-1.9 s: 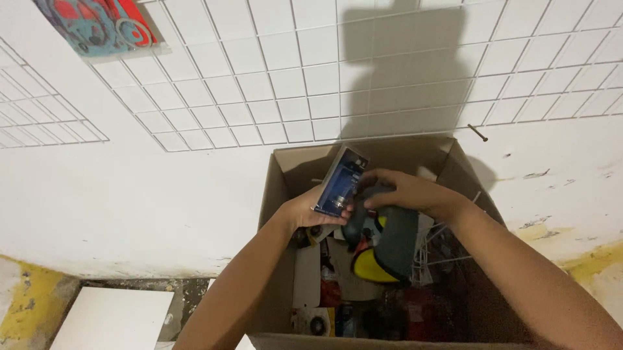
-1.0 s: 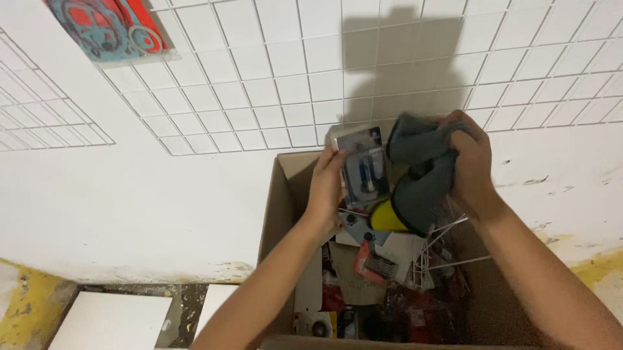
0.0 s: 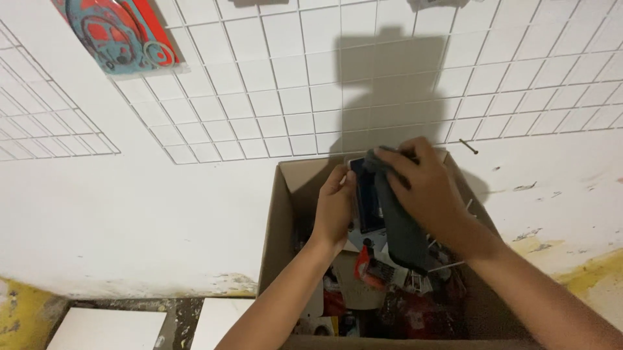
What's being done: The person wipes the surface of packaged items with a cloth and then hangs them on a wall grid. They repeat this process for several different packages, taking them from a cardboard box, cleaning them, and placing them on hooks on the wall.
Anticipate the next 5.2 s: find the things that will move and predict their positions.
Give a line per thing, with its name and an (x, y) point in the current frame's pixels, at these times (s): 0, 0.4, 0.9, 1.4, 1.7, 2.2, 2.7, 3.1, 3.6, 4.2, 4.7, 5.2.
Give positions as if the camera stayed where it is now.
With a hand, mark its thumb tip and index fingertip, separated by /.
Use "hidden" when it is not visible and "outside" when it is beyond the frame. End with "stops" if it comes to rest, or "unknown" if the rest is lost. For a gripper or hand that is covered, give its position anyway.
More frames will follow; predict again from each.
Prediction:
blue bulb blister packs: (367, 195) (363, 195) (374, 203) (367, 195) (368, 200) (368, 213) (367, 203) (365, 196) (354, 198) (355, 193) (349, 185) (336, 174)
gray and yellow cloth: (399, 216) (420, 199) (411, 223) (409, 222) (405, 227) (391, 237) (394, 233) (399, 232) (397, 231) (401, 243) (406, 258) (409, 257)
left hand: (350, 170)/(362, 169) (339, 178)/(351, 170) (357, 184)/(364, 172) (349, 178)/(354, 169) (348, 184)/(360, 179) (359, 183)/(371, 175) (353, 188)/(368, 184) (346, 179)/(361, 174) (333, 171)/(346, 176) (334, 169)/(347, 177) (321, 165)/(334, 178) (303, 167)/(314, 167)
right hand: (387, 175)/(373, 153) (408, 164)/(405, 147) (387, 182)/(379, 162) (388, 188)/(378, 170) (385, 185)/(375, 167) (370, 195)/(362, 180) (367, 195)/(356, 180) (383, 183)/(374, 165) (376, 193)/(369, 175) (375, 206)/(368, 186) (371, 212)/(368, 197) (367, 215)/(364, 198)

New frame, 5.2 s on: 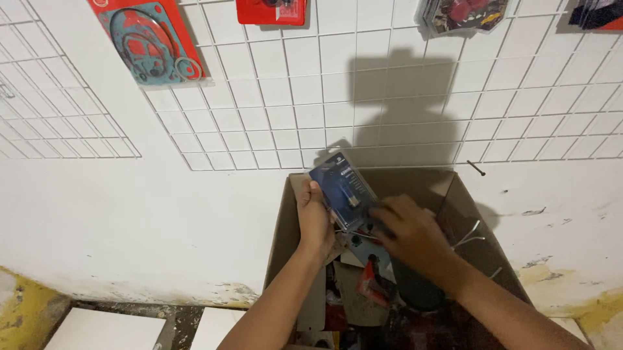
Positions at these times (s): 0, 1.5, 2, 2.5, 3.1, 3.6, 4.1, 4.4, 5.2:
blue bulb blister packs: (344, 190) (369, 193) (372, 197) (373, 201) (343, 193) (346, 203) (362, 212) (363, 219) (365, 218)
gray and yellow cloth: (413, 275) (393, 257) (392, 256) (394, 262) (397, 262) (399, 263) (403, 246) (404, 247) (413, 256)
left hand: (313, 182)/(323, 181) (355, 195)/(353, 189) (346, 192)/(352, 193) (362, 195)/(351, 194) (304, 176)/(316, 182) (309, 181)/(314, 178) (337, 177)/(335, 173) (342, 181)/(341, 176) (339, 183)/(349, 188)
right hand: (373, 231)/(370, 214) (380, 217)/(375, 199) (373, 217)/(371, 196) (373, 218)/(367, 207) (376, 230)/(373, 208) (377, 222)/(376, 206) (391, 208)/(390, 193) (393, 208)/(394, 191) (385, 216)/(385, 203)

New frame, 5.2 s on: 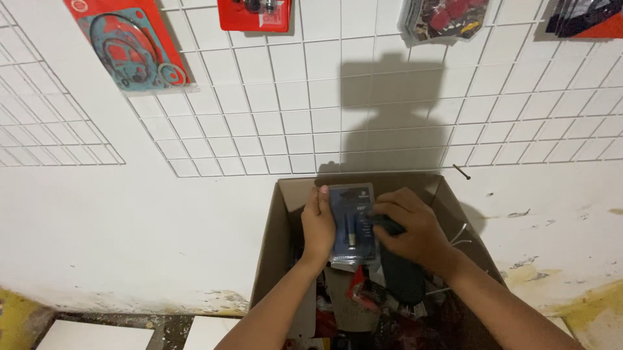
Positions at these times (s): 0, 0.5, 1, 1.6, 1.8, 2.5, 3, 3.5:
blue bulb blister packs: (352, 224) (360, 233) (361, 241) (360, 229) (360, 240) (366, 229) (351, 222) (351, 226)
gray and yellow cloth: (400, 262) (392, 259) (392, 273) (408, 262) (389, 274) (402, 255) (393, 248) (391, 239)
left hand: (326, 189)/(337, 194) (342, 197)/(352, 205) (347, 204)/(354, 204) (337, 197)/(348, 201) (346, 203)/(354, 206) (357, 205)/(361, 208) (322, 191)/(334, 196) (325, 189)/(330, 179)
right hand: (373, 222)/(372, 209) (372, 218)/(364, 202) (365, 224)/(360, 206) (375, 217)/(374, 200) (362, 226)/(356, 211) (384, 205)/(380, 191) (385, 202)/(383, 183) (388, 203)/(387, 181)

